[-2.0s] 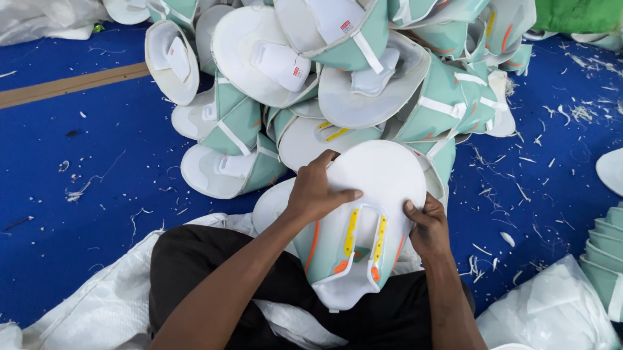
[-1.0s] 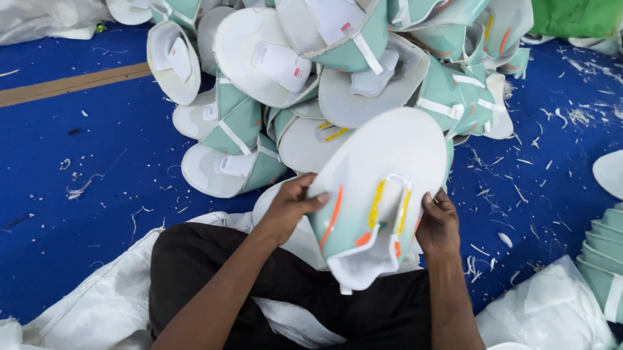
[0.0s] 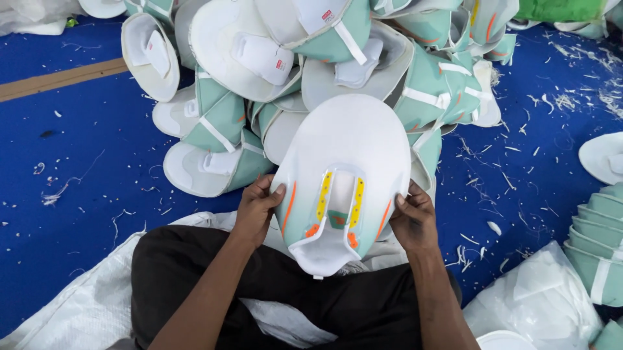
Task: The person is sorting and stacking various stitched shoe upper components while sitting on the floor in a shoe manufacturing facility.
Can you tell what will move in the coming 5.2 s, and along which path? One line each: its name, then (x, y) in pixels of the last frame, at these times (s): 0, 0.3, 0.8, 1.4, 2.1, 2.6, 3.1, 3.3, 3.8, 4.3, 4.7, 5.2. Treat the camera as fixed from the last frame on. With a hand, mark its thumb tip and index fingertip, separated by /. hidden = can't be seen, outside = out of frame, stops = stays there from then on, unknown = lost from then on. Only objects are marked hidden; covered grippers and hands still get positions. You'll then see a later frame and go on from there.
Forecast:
white and mint shoe upper: (343, 183) (345, 188) (339, 184) (365, 185) (368, 173) (369, 174) (362, 191) (363, 192) (344, 204) (332, 201) (334, 215) (352, 198)
left hand: (285, 186)/(291, 182) (289, 189)/(293, 186) (285, 184)/(290, 177) (305, 189)/(299, 154) (292, 168)/(293, 148) (266, 168)/(303, 193) (264, 174)/(301, 175) (271, 174)/(301, 174) (269, 175)/(296, 182) (276, 215)/(277, 193) (339, 195)/(329, 165) (347, 152)/(342, 137)
right hand: (397, 197)/(393, 175) (384, 206)/(388, 174) (395, 194)/(393, 166) (434, 203)/(416, 185) (435, 192)/(412, 182) (436, 225)/(453, 172) (421, 199)/(424, 173) (422, 192)/(423, 169) (415, 198)/(421, 175) (416, 199)/(415, 179) (396, 197)/(401, 177) (379, 198)/(390, 153)

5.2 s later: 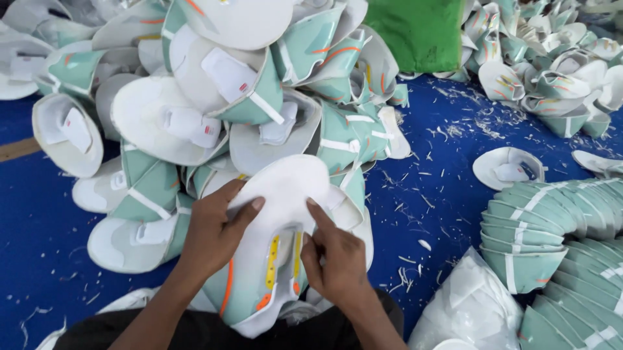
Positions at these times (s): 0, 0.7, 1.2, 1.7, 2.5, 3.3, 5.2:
white and mint shoe upper: (274, 241) (270, 248) (273, 243) (285, 225) (281, 195) (247, 196) outside
white and mint shoe upper: (225, 288) (225, 288) (225, 288) (225, 288) (225, 288) (225, 288) (265, 272)
left hand: (261, 200)/(257, 186) (253, 214)/(254, 201) (268, 175)/(258, 179) (238, 154)/(230, 181) (224, 216)/(231, 198) (229, 223)/(232, 205) outside
right hand: (301, 236)/(302, 194) (310, 214)/(326, 168) (316, 205)/(309, 192) (332, 203)/(322, 193) (342, 212)/(325, 189) (322, 203)/(310, 196) (324, 241)/(322, 228)

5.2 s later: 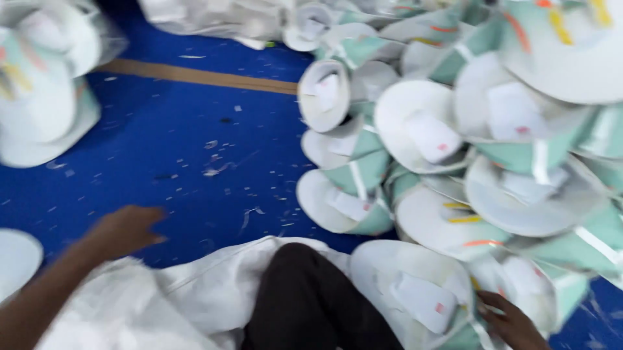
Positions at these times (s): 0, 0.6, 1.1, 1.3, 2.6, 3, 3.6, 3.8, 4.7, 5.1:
white and mint shoe upper: (419, 295) (436, 300) (501, 301) (511, 262) (520, 317) (517, 316) (511, 323) (508, 321) (517, 294) (580, 307)
left hand: (159, 242)/(159, 218) (454, 329)/(438, 325) (485, 282)/(489, 272) (483, 267)/(486, 244) (463, 269)/(458, 254) (459, 251)/(440, 254) (506, 229)/(500, 231) (492, 219)/(487, 227) (454, 224)/(442, 238) (500, 264)/(505, 249)
right hand: (481, 310)/(481, 294) (479, 339)/(485, 301) (517, 302)/(500, 290) (514, 307)/(485, 299) (548, 324)/(543, 302) (556, 324)/(547, 304) (541, 322)/(530, 304) (540, 321)/(531, 304) (539, 329)/(540, 301) (595, 338)/(595, 326)

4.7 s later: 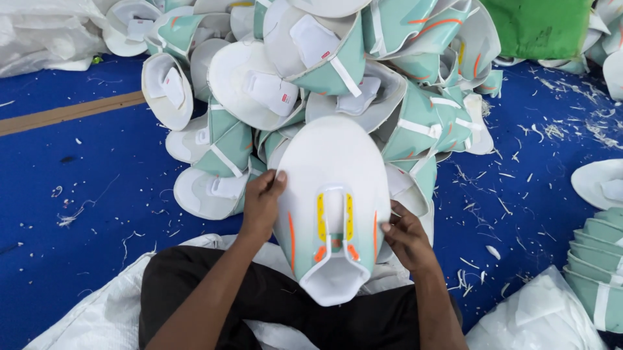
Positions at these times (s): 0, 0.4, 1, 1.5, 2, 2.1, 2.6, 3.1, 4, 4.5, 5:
white and mint shoe upper: (333, 209) (365, 197) (361, 181) (354, 182) (342, 180) (340, 179) (335, 178) (334, 179) (342, 188) (344, 188) (357, 177)
left hand: (285, 174)/(284, 190) (318, 191)/(322, 177) (314, 193)/(314, 176) (303, 185)/(305, 175) (277, 182)/(285, 173) (270, 179)/(281, 171) (264, 176)/(275, 169) (267, 177)/(275, 167) (292, 195)/(292, 176) (292, 191)/(294, 176) (305, 196)/(304, 182)
right hand: (384, 224)/(381, 203) (417, 211)/(416, 202) (422, 215)/(413, 187) (400, 228)/(400, 200) (404, 203)/(416, 179) (403, 206)/(421, 186) (380, 229)/(394, 210) (394, 218)/(399, 218) (390, 217)/(386, 197) (396, 214)/(393, 197) (412, 213)/(396, 192)

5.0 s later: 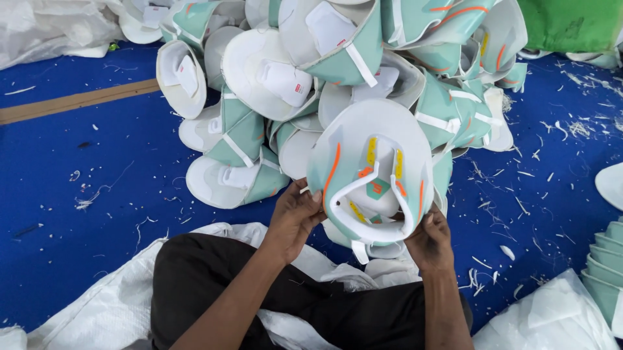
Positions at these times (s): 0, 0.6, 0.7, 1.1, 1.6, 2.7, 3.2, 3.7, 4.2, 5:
white and mint shoe upper: (372, 175) (378, 176) (389, 164) (342, 246) (326, 226) (344, 231) (348, 229) (327, 227) (306, 227) (283, 239)
left hand: (318, 193)/(317, 179) (312, 188)/(312, 175) (307, 190)/(309, 166) (258, 178)/(298, 182) (274, 212)/(271, 183) (310, 224)/(298, 186) (309, 221)/(302, 188) (286, 217)/(277, 190) (268, 219)/(259, 192) (228, 221)/(227, 206)
right hand: (429, 215)/(413, 192) (422, 225)/(417, 202) (414, 230)/(417, 210) (392, 232)/(390, 217) (401, 209)/(404, 188) (388, 204)/(398, 196) (406, 202)/(406, 196) (406, 199)/(402, 200) (346, 197)/(344, 194) (349, 196)/(346, 194)

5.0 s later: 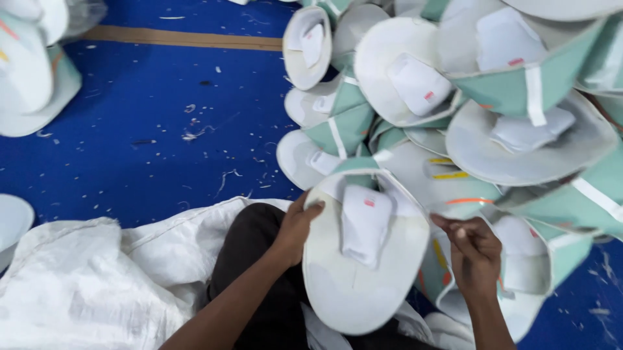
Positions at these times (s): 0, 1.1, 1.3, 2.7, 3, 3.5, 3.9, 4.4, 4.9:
white and mint shoe upper: (365, 243) (346, 232) (308, 232) (230, 226) (232, 207) (237, 211) (247, 198) (246, 202) (242, 200)
left hand: (320, 203)/(321, 186) (316, 211)/(324, 191) (278, 189)/(282, 174) (230, 185)/(227, 179) (294, 162)/(276, 180) (287, 176)/(276, 176) (303, 164)/(276, 151) (304, 168)/(277, 154) (305, 169)/(281, 154)

